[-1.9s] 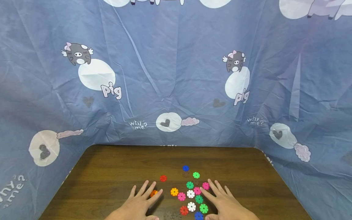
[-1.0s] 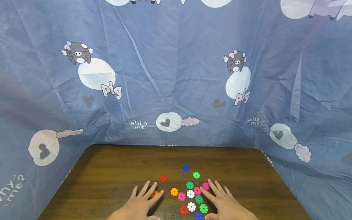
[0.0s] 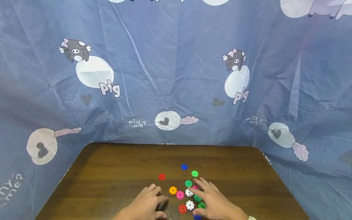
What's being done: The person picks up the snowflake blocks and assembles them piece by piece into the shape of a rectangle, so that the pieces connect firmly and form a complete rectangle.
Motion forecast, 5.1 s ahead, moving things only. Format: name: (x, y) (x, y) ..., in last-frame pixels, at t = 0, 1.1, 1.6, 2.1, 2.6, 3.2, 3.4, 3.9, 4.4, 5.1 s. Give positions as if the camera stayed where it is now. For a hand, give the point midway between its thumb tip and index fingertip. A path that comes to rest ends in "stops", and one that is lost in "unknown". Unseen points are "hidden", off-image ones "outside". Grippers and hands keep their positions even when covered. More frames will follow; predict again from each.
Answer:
gray snowflake block: (168, 215) (168, 215) (169, 214) (168, 213) (169, 207) (173, 204) (175, 204) stops
brown snowflake block: (175, 215) (175, 215) (175, 215) (176, 216) (175, 210) (179, 195) stops
left hand: (166, 203) (167, 211) (167, 210) (167, 207) (169, 201) (172, 198) (173, 198) stops
right hand: (188, 195) (173, 209) (175, 210) (176, 211) (175, 206) (179, 190) (178, 189) (177, 190) (176, 187) (176, 187)

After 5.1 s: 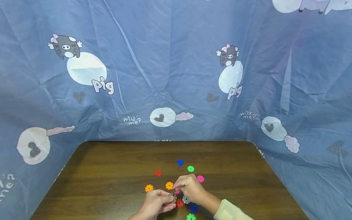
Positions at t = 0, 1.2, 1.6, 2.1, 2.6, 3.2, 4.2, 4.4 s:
red snowflake block: (179, 204) (179, 204) (179, 204) (179, 203) (179, 207) (178, 206) (178, 195) (176, 190)
right hand: (172, 183) (171, 183) (177, 194) (178, 199) (179, 202) (176, 202) (176, 189) (175, 184)

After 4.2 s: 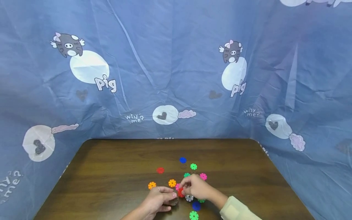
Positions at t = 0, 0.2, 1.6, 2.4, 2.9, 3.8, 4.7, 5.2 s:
red snowflake block: (181, 193) (179, 188) (175, 186) (175, 186) (175, 187) (175, 189) stops
right hand: (179, 187) (178, 182) (173, 179) (173, 179) (173, 180) (176, 181) (185, 192) (186, 192)

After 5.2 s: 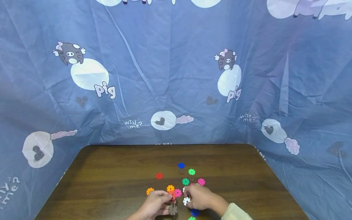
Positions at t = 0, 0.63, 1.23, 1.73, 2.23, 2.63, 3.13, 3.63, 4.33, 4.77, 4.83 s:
gray snowflake block: (173, 210) (173, 211) (175, 212) (174, 211) (174, 213) (174, 212) (174, 213) (172, 217) (171, 219) hidden hidden
brown snowflake block: (174, 203) (174, 204) (176, 205) (175, 205) (175, 206) (175, 205) (175, 206) (174, 210) (173, 215) stops
red snowflake block: (173, 196) (174, 196) (176, 197) (176, 197) (177, 198) (177, 197) (177, 198) (175, 203) (174, 208) stops
white snowflake block: (186, 201) (183, 195) (179, 188) (178, 189) (178, 190) (177, 191) (176, 191) (176, 194) (175, 198) stops
right hand: (184, 197) (181, 190) (178, 182) (176, 183) (175, 184) (174, 185) (173, 186) (172, 187) (175, 184) (176, 188) (177, 188)

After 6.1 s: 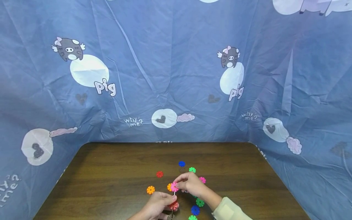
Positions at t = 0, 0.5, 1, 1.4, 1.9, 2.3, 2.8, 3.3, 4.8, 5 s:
white snowflake block: (175, 195) (174, 196) (174, 198) (174, 200) (174, 201) (174, 201) (174, 200) (174, 200) (172, 201) (172, 202)
pink snowflake block: (175, 187) (174, 188) (174, 190) (174, 192) (174, 193) (174, 194) (174, 193) (174, 192) (172, 194) (172, 195)

